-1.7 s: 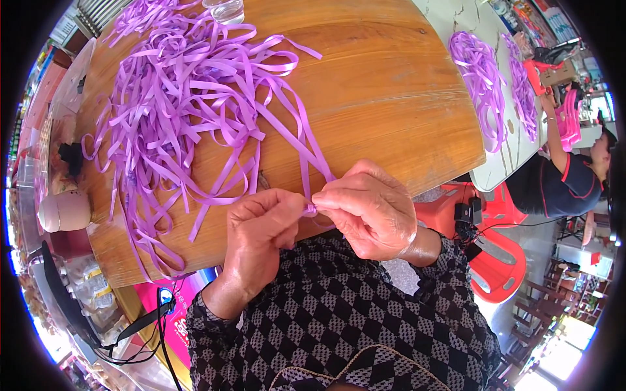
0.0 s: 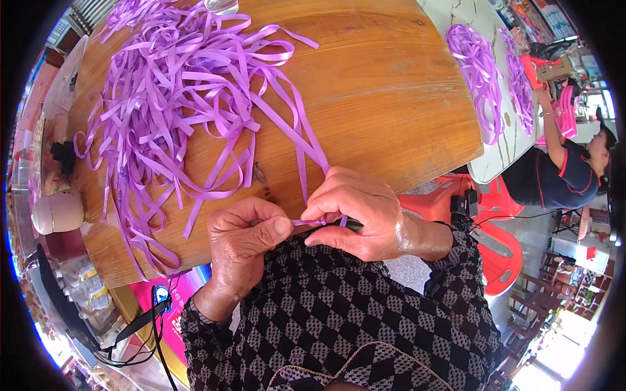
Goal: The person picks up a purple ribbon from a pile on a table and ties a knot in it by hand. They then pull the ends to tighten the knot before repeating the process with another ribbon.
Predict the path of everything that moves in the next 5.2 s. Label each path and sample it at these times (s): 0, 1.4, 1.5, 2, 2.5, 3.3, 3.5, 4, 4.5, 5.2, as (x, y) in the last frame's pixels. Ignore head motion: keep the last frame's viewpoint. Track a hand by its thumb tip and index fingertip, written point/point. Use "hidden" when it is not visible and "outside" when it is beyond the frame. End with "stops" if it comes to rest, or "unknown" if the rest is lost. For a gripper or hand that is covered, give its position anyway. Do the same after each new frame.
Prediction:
purple ribbon with small clasps: (301, 223) (266, 164) (283, 169) (272, 190) (282, 209) (285, 193) (282, 190) (286, 192) (288, 203) (296, 204)
left hand: (286, 222)/(282, 220) (146, 142)/(95, 114) (300, 196)/(268, 125) (244, 195)/(241, 206) (292, 207)/(295, 208) (278, 194)/(285, 198) (271, 182)/(280, 192) (272, 190)/(276, 198) (264, 192)/(270, 188) (287, 214)/(275, 176)
right hand: (311, 233)/(314, 214) (335, 185)/(333, 186) (312, 198)/(311, 196) (370, 174)/(376, 169) (302, 193)/(299, 181) (302, 196)/(300, 164) (298, 213)/(294, 186) (302, 209)/(309, 200) (314, 203)/(324, 189) (316, 219)/(332, 208)

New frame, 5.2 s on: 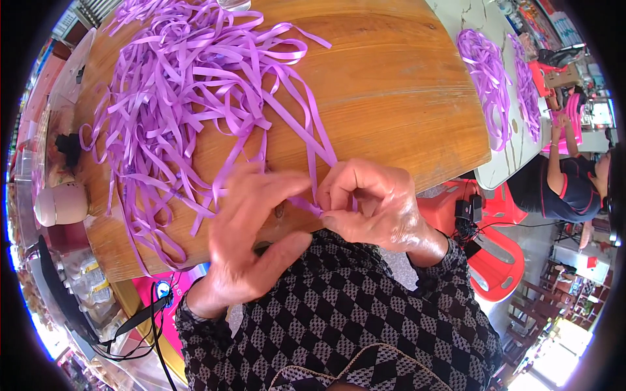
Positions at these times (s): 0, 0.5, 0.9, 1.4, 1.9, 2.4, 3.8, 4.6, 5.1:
purple ribbon with small clasps: (305, 205) (317, 214) (318, 211) (328, 211) (312, 220) (312, 226) (282, 193) (286, 194) (290, 193)
left hand: (296, 215)/(286, 176) (310, 216)/(310, 212) (311, 210)/(308, 206) (316, 211)/(315, 209) (301, 223)/(303, 219) (301, 235)/(299, 232) (311, 223)/(312, 220) (312, 227)/(313, 224) (306, 227)/(306, 219)
right hand: (325, 220)/(341, 211) (324, 222)/(339, 206) (322, 228)/(328, 200) (317, 226)/(315, 198) (321, 226)/(326, 206) (329, 224)/(338, 214) (323, 240)/(321, 209) (329, 217)/(328, 211) (327, 216)/(322, 205)

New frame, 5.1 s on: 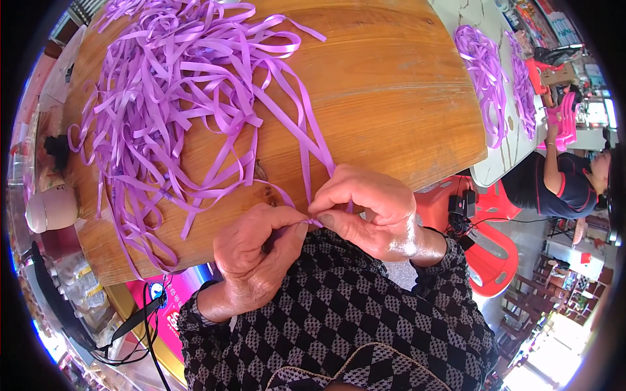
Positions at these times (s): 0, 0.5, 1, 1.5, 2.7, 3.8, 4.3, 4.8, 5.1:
purple ribbon with small clasps: (284, 194) (283, 193) (286, 191) (284, 191) (278, 197) (275, 207) (274, 202) (272, 204) (269, 203)
left hand: (301, 228)/(301, 220) (297, 221)/(298, 219) (302, 221)/(299, 221) (303, 222)/(304, 220) (303, 228)/(311, 229) (307, 257)/(307, 253) (304, 237)/(304, 234) (307, 256)/(311, 250) (327, 238)/(326, 230)
right hand: (322, 217)/(318, 205) (323, 214)/(316, 210) (325, 208)/(321, 206) (322, 207)/(324, 207) (314, 241)/(316, 213) (329, 254)/(332, 251) (315, 251)/(325, 233) (330, 267)/(335, 249) (337, 245)/(355, 222)

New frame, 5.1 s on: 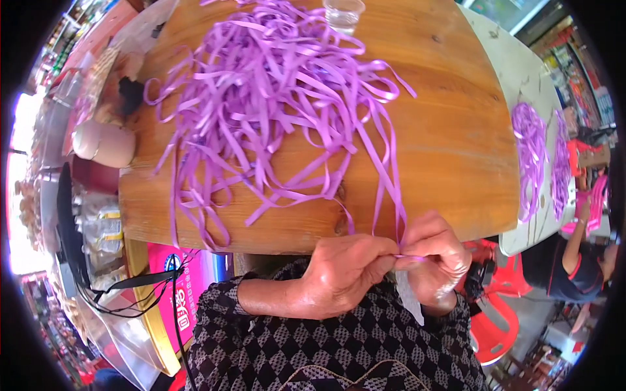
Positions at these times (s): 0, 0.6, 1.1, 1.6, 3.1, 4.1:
purple ribbon with small clasps: (348, 217) (352, 182) (354, 202) (371, 184) (346, 228) (320, 204)
left hand: (386, 258)/(388, 251) (278, 194)/(277, 185) (338, 218)/(339, 194) (282, 183)/(282, 178) (283, 186)/(286, 174) (264, 182)/(273, 191)
right hand: (393, 265)/(413, 249) (533, 178)/(532, 178) (381, 207)/(383, 166) (442, 196)/(444, 183) (342, 192)/(333, 157) (333, 219)/(343, 213)

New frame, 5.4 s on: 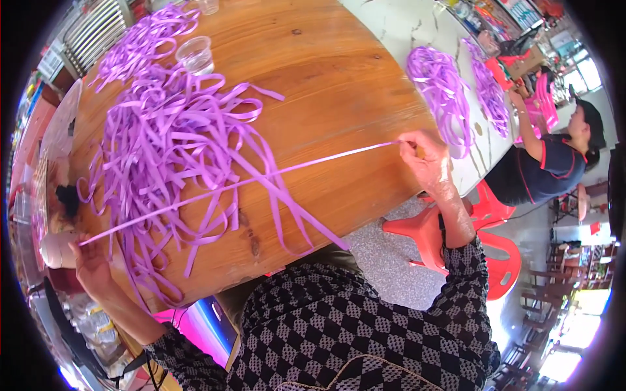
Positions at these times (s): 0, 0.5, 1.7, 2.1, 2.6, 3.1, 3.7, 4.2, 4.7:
purple ribbon with small clasps: (249, 181) (257, 177) (268, 269) (280, 246) (254, 248) (269, 247) (265, 249) (273, 252) (279, 260)
left hand: (74, 247)/(77, 237) (76, 238)/(78, 230) (268, 244)/(263, 239) (287, 256)/(280, 248) (260, 251)/(255, 246) (271, 250)/(258, 248) (255, 247)/(247, 240) (269, 262)/(260, 256) (278, 269)/(270, 259)
right hand: (406, 142)/(404, 138) (416, 141)/(413, 137) (304, 222)/(295, 206) (286, 239)/(279, 229) (286, 243)/(288, 233) (287, 249)/(283, 246) (276, 250)/(275, 242) (293, 246)/(287, 243) (296, 256)/(291, 253)

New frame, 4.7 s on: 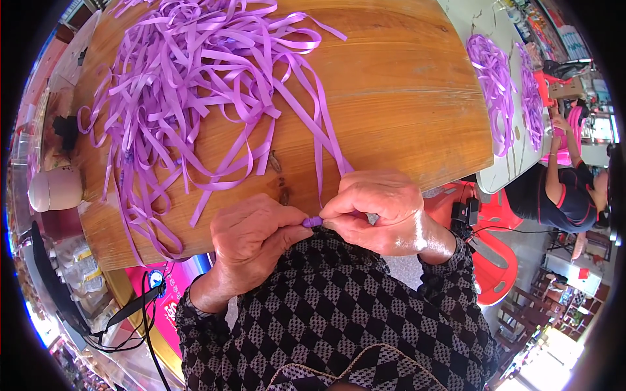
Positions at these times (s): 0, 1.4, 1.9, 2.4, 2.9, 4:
right hand: (333, 220)/(332, 217) (318, 223)/(319, 213) (313, 224)/(316, 210) (313, 226)/(317, 217) (318, 235)/(319, 227) (309, 230)/(315, 219)

